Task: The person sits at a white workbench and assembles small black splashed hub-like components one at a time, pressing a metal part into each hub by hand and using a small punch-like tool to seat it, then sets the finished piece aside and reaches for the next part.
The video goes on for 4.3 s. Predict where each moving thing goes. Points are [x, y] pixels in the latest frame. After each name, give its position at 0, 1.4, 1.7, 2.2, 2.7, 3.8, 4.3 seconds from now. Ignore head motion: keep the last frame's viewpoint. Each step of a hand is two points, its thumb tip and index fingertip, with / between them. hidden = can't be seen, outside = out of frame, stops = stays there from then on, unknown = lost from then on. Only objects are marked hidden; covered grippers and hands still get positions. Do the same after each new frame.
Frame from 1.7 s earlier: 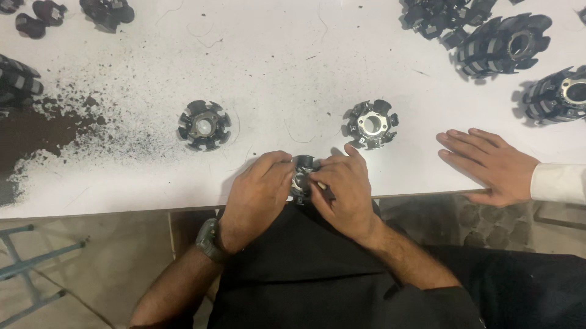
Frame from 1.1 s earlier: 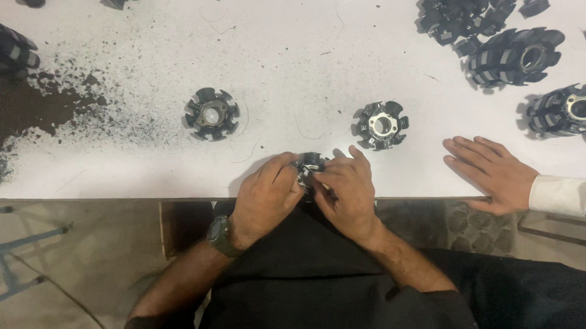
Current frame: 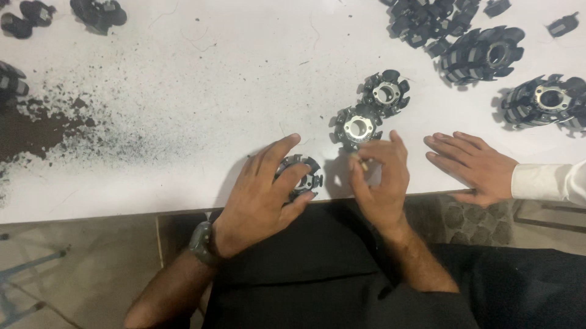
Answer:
small blade tool with taped handle: [362, 164] [317, 186] [320, 190] [333, 180] [327, 178] [329, 194] [326, 193]
black stator hub with metal center: [298, 179] [291, 175] [296, 179] [295, 178] [298, 178] [313, 184] [311, 183]
left hand: [309, 196]/[305, 166] [292, 175]/[289, 171] [297, 177]/[293, 174] [265, 158]/[256, 152] [297, 170]/[292, 164] [304, 182]/[303, 172] [301, 186]/[298, 180]
right hand: [352, 158]/[361, 148] [309, 184]/[313, 175] [313, 186]/[315, 179] [325, 176]/[329, 171] [320, 175]/[324, 170] [322, 191]/[326, 185] [319, 190]/[324, 184]

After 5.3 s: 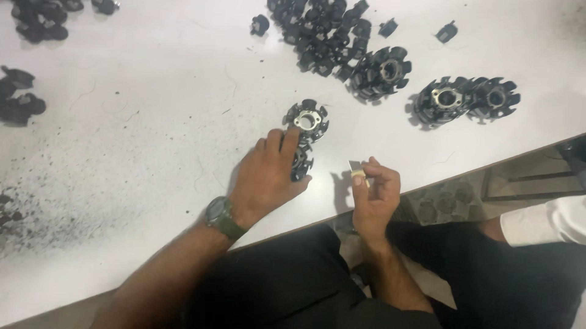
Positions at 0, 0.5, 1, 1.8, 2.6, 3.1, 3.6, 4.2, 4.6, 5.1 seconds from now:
small blade tool with taped handle: [357, 172] [415, 165] [392, 148] [264, 202] [304, 176] [268, 206] [266, 204] stops
black stator hub with metal center: [307, 120] [374, 129] [376, 111] stops
black stator hub with metal center: [292, 164] [374, 125] [385, 105] stops
black stator hub with metal center: [290, 157] [376, 119] [395, 97] stops
black stator hub with metal center: hidden hidden outside [63, 208] [241, 200] [244, 200] [247, 202] [245, 202] [239, 203] [239, 205]
black stator hub with metal center: outside outside outside [87, 204] [96, 212] stops
black stator hub with metal center: outside outside outside [100, 205] [108, 212] stops
left hand: [308, 181]/[296, 128] [383, 153]/[397, 96] [85, 82]/outside [128, 212]/[71, 165] [269, 214]/[233, 160] [246, 201]/[241, 192] [251, 206]/[246, 199] [246, 201]/[240, 197] [237, 201]/[228, 190] [229, 203]/[226, 194]
right hand: [358, 179]/[369, 169] [417, 172]/[427, 167] [388, 144]/[400, 136] [266, 206]/[262, 196] [307, 183]/[312, 171] [265, 205]/[266, 198] [262, 202]/[260, 195] [260, 205]/[258, 198] [263, 201]/[260, 193] [260, 200]/[260, 193]

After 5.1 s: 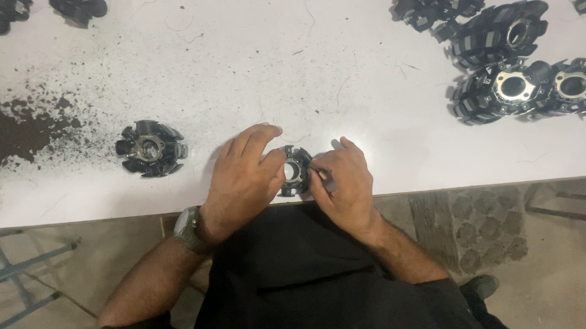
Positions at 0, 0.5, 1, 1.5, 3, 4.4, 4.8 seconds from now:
small blade tool with taped handle: [321, 174] [315, 186] [315, 184] [309, 179] [369, 111] [342, 187] [338, 180]
black stator hub with metal center: [289, 171] [295, 174] [296, 176] [296, 175] [356, 114] [376, 102] [376, 102]
black stator hub with metal center: [149, 149] [149, 149] [149, 149] [149, 149] [149, 149] [313, 179] [305, 180]
left hand: [280, 167]/[280, 156] [285, 167]/[281, 161] [283, 176]/[279, 167] [285, 176]/[281, 167] [299, 216]/[293, 208] [310, 195]/[316, 172] [304, 183]/[304, 170]
right hand: [312, 171]/[315, 163] [306, 185]/[308, 177] [305, 180]/[308, 175] [306, 175]/[304, 170] [363, 112]/[374, 99] [335, 184]/[341, 176] [329, 179]/[335, 169]

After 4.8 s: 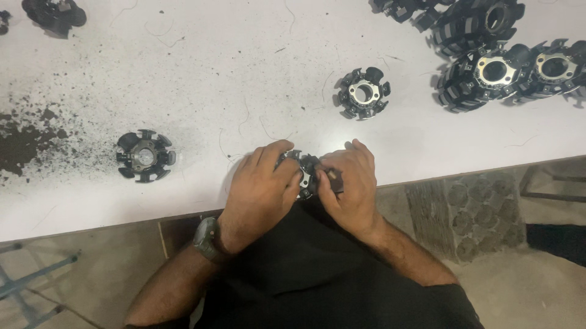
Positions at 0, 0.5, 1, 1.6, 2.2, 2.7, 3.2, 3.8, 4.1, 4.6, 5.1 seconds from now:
small blade tool with taped handle: [330, 174] [323, 187] [323, 185] [322, 187] [320, 188] [328, 178] [323, 174] [320, 174] [318, 186] [313, 188] [318, 179]
left hand: [296, 179]/[295, 165] [296, 176]/[295, 168] [301, 175]/[296, 169] [296, 175]/[294, 170] [296, 177]/[292, 170] [266, 163]/[254, 157] [288, 171]/[283, 161] [281, 180]/[285, 171] [285, 173]/[285, 164] [283, 179]/[280, 173] [276, 183]/[272, 178]
right hand: [321, 173]/[326, 163] [315, 182]/[318, 176] [315, 183]/[318, 174] [312, 185]/[315, 177] [313, 183]/[314, 176] [323, 176]/[328, 169] [313, 171]/[317, 165] [310, 175]/[315, 166] [310, 184]/[314, 178] [307, 188]/[308, 182] [313, 179]/[313, 171]

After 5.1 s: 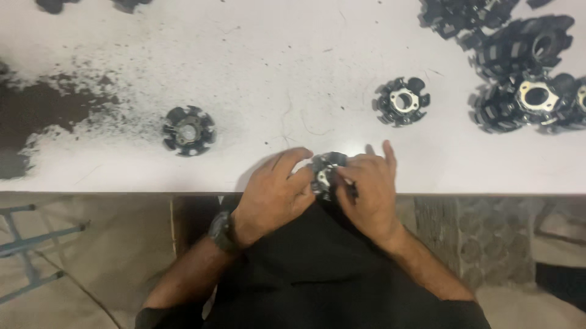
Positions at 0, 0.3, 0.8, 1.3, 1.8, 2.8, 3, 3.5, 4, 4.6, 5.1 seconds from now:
small blade tool with taped handle: [346, 180] [401, 133] [336, 170] [328, 170] [324, 173] [322, 173] [323, 174] [330, 166] [325, 166] [324, 179] [321, 178]
black stator hub with metal center: [331, 176] [383, 136] [391, 128] stops
black stator hub with metal center: [189, 131] [189, 131] [298, 164] [299, 164] [300, 162] [302, 164] [302, 165] [298, 165] [299, 166] [305, 169] [306, 169]
left hand: [307, 178]/[303, 172] [218, 132]/[153, 94] [307, 186]/[295, 144] [275, 184]/[269, 168] [298, 165]/[298, 155] [301, 163]/[296, 161] [298, 165]/[293, 163] [295, 165]/[287, 149] [294, 156]/[295, 144] [294, 160]/[294, 150] [295, 162]/[294, 156]
right hand: [340, 180]/[343, 171] [392, 131]/[402, 124] [333, 173]/[341, 166] [321, 171]/[324, 162] [319, 175]/[321, 165] [318, 171]/[317, 165] [319, 172]/[318, 163] [324, 166]/[328, 157] [317, 166]/[321, 155] [314, 176]/[318, 168] [313, 176]/[317, 169]

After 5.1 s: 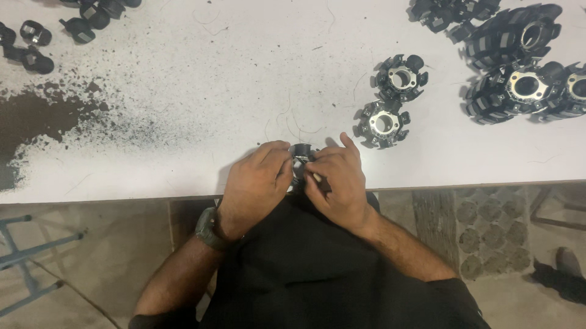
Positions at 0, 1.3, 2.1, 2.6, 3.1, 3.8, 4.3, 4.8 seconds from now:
small blade tool with taped handle: [315, 176] [446, 147] outside [516, 118] [378, 123] [343, 138] [366, 146] [357, 152]
black stator hub with metal center: [486, 99] [486, 99] [524, 105] [584, 92] stops
black stator hub with metal center: [505, 92] [505, 92] [540, 103] outside stops
black stator hub with metal center: [526, 86] [526, 86] [559, 100] hidden hidden hidden hidden hidden
black stator hub with metal center: [400, 79] [400, 79] [492, 84] [551, 45] stops
black stator hub with metal center: [383, 123] [387, 127] [504, 75] [572, 41] stops
black stator hub with metal center: [299, 168] [395, 119] [515, 65] outside stops
stack of black stator hubs: [511, 37] [511, 37] [546, 20] outside stops
stack of black stator hubs: [570, 92] [570, 92] outside hidden hidden hidden hidden hidden
stack of black stator hubs: outside outside outside outside outside outside outside [216, 100]
bunch of small black plastic bobbins: [18, 44] [18, 44] [18, 44] [18, 44] [18, 44] outside outside outside
left hand: [288, 162]/[287, 155] [396, 158]/[405, 98] [492, 127]/[546, 33] [481, 124]/[518, 63] [109, 44]/[60, 25] outside outside [244, 124]/[220, 55]
right hand: [307, 174]/[310, 167] [441, 152]/[459, 145] outside unknown

